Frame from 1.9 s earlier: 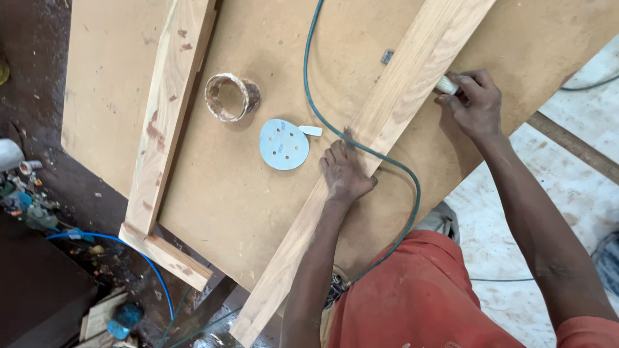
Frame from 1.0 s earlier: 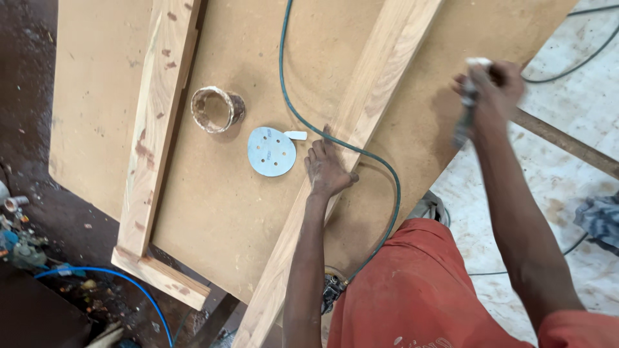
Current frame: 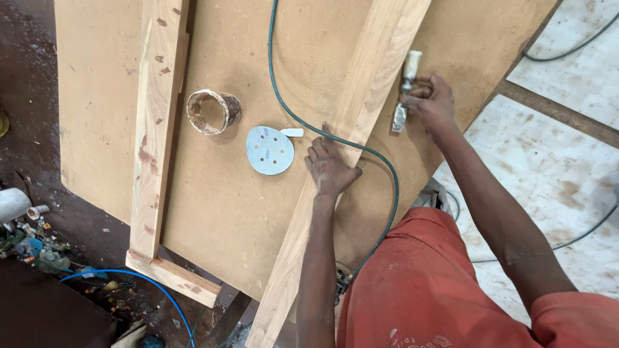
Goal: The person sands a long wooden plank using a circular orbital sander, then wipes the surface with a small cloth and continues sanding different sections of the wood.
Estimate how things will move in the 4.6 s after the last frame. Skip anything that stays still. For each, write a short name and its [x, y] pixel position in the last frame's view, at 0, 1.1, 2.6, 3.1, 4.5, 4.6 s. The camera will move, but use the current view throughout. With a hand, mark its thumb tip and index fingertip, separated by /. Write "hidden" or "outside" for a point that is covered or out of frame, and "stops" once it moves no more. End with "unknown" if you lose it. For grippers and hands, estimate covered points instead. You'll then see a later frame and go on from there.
white-handled metal scraper: [406, 89] [410, 63] hidden hidden hidden hidden
long wooden plank: [354, 118] [358, 118] [361, 113] [359, 118] [370, 85] [371, 73]
left hand: [358, 172]/[321, 125] [358, 173]/[322, 127] [365, 163]/[323, 128] [366, 160]/[323, 124] [365, 161]/[322, 125] [367, 149]/[321, 118]
right hand: [404, 100]/[411, 80] [401, 80]/[410, 69] [405, 78]/[404, 55] [402, 113]/[400, 105] [445, 29]/outside [451, 11]/outside

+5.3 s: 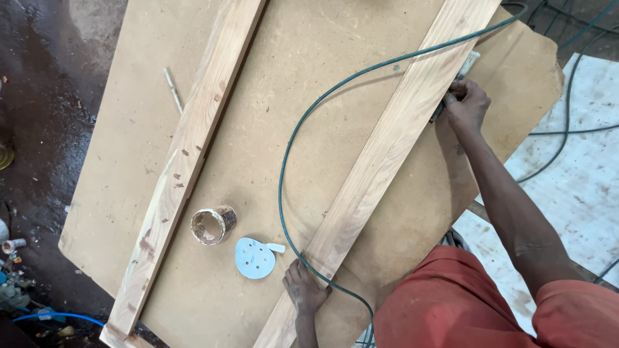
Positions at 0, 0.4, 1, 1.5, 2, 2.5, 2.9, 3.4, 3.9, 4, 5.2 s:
white-handled metal scraper: [458, 79] [446, 90] [452, 76] hidden hidden hidden hidden hidden hidden hidden hidden
long wooden plank: [379, 162] [377, 162] [376, 160] [370, 172] [359, 209] stops
circular orbital sander: outside outside outside outside outside outside [343, 319] [283, 330] [262, 345] [265, 344] outside
left hand: [332, 283]/[300, 253] [329, 293]/[299, 252] [329, 294]/[299, 253] [333, 278]/[296, 255] [301, 328]/[272, 313] outside outside outside outside outside outside
right hand: [446, 91]/[456, 84] [441, 97]/[454, 73] [435, 92]/[448, 76] [435, 132]/[445, 122] outside/[333, 343] outside outside outside outside outside outside

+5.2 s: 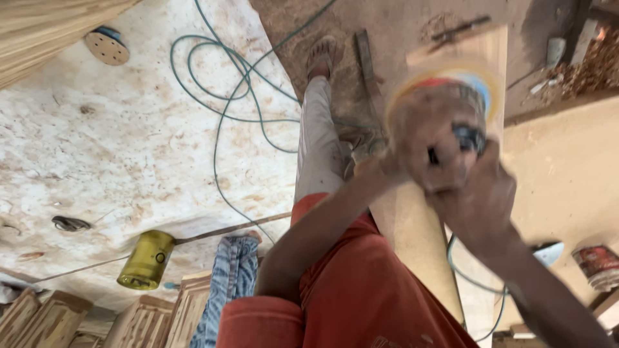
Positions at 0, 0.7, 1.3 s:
circular orbital sander: [449, 118] [503, 121] [509, 105]
left hand: [478, 155]/[482, 116] [564, 156]/[554, 125] [565, 145]/[559, 104]
right hand: [435, 153]/[456, 133] [487, 167]/[518, 123] [493, 147]/[519, 106]

